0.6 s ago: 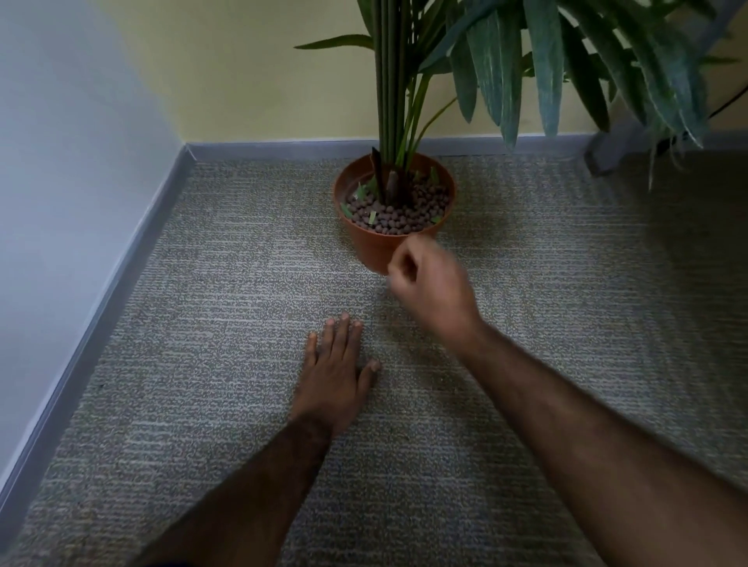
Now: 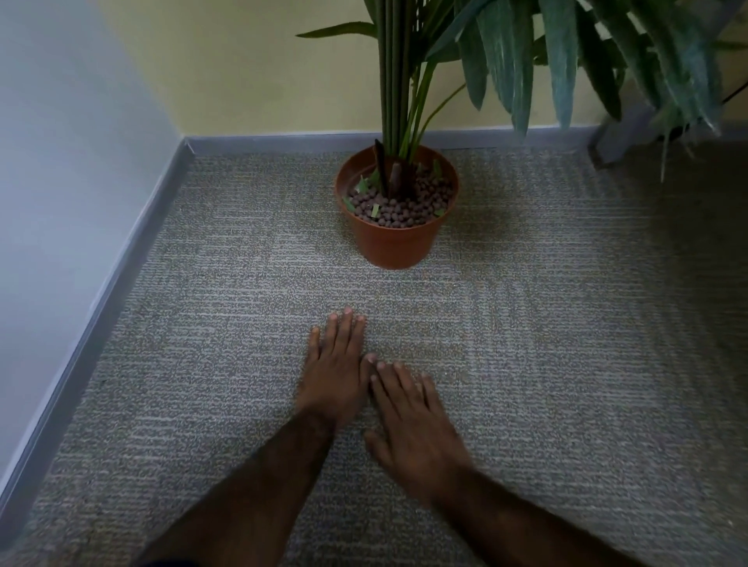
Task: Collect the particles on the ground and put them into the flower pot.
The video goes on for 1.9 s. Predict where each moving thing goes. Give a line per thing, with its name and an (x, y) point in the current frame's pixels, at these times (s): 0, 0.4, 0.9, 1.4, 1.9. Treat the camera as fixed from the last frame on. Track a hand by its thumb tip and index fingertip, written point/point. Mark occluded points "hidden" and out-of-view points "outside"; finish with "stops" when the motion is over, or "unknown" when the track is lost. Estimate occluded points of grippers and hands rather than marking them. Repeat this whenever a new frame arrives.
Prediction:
right hand: (368, 431)/(376, 376) (414, 345)/(427, 313) (338, 216)/(370, 220) (410, 312)/(415, 283) (391, 351)/(417, 313)

